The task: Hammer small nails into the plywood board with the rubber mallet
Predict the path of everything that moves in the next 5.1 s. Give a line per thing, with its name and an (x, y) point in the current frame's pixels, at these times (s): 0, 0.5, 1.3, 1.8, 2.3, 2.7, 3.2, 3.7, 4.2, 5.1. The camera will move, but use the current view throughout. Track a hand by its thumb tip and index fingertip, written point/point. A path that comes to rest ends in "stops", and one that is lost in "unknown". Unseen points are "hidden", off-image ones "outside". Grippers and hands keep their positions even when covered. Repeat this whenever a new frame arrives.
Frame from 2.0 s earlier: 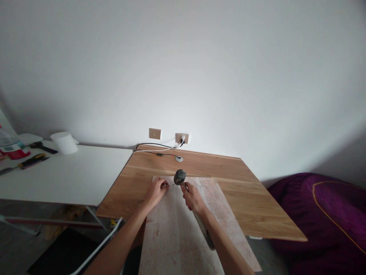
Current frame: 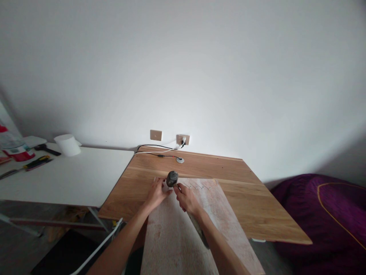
rubber mallet with white handle: (186, 203) (188, 203) (210, 218) (235, 235) (219, 236) (198, 231) stops
left hand: (170, 190)/(168, 180) (168, 186)/(169, 186) (169, 189)/(168, 183) (170, 190)/(168, 183) (170, 189)/(168, 183) (169, 189)/(168, 184) (166, 196)/(168, 192) (161, 210)/(160, 202) (155, 249)/(154, 214) outside/(152, 224)
right hand: (174, 187)/(175, 193) (178, 186)/(177, 191) (201, 203)/(198, 206) (228, 222)/(223, 211) (214, 219)/(211, 213) (203, 219)/(200, 218) (231, 230)/(225, 228) (235, 244)/(231, 232) (237, 273)/(254, 241) (238, 270)/(251, 234)

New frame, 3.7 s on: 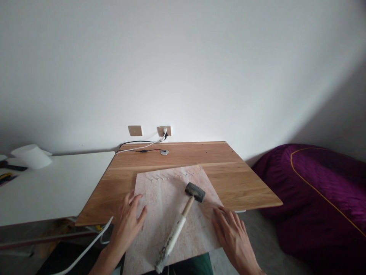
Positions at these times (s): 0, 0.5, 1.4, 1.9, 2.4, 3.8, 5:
rubber mallet with white handle: (183, 216) (183, 216) (184, 218) (197, 215) (227, 210) (249, 207) (249, 207)
pale plywood board: (174, 212) (176, 212) (178, 213) (189, 210) (218, 205) (238, 199) (238, 199)
left hand: (143, 206)/(143, 198) (141, 245)/(136, 212) (137, 271)/(132, 222) (151, 269)/(149, 218) outside/(188, 212) (169, 187)/(170, 182) (168, 187)/(167, 179)
right hand: (216, 222)/(213, 212) (219, 246)/(233, 216) (221, 243)/(230, 210) (236, 242)/(240, 209) unknown

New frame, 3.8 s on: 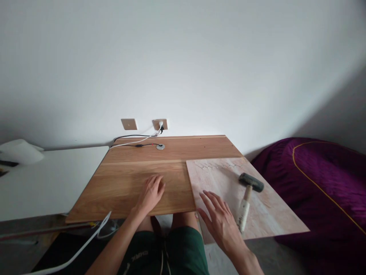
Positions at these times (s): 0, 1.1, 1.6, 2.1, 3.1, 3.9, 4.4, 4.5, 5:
rubber mallet with white handle: (245, 204) (245, 204) (245, 204) (240, 204) (164, 214) stops
pale plywood board: (234, 196) (234, 196) (233, 195) (229, 197) (159, 209) (155, 207) stops
left hand: (163, 184)/(164, 178) (161, 183)/(161, 176) (186, 160)/(183, 156) (187, 158)/(186, 160) (132, 172)/(133, 169) (137, 177)/(141, 178) (141, 176)/(138, 180) (142, 179)/(140, 181) (142, 176)/(146, 179)
right hand: (201, 210)/(198, 198) (275, 202)/(284, 198) (300, 222)/(304, 218) (288, 221)/(291, 219) (204, 189)/(204, 192) (177, 170)/(178, 170) stops

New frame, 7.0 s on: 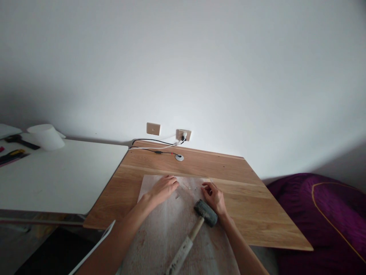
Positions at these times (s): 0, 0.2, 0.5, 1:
left hand: (175, 187)/(176, 190) (177, 188)/(176, 189) (180, 186)/(176, 187) (168, 196)/(166, 195)
right hand: (203, 188)/(201, 186) (203, 189)/(200, 187) (205, 185)/(203, 183) (182, 186)/(184, 188)

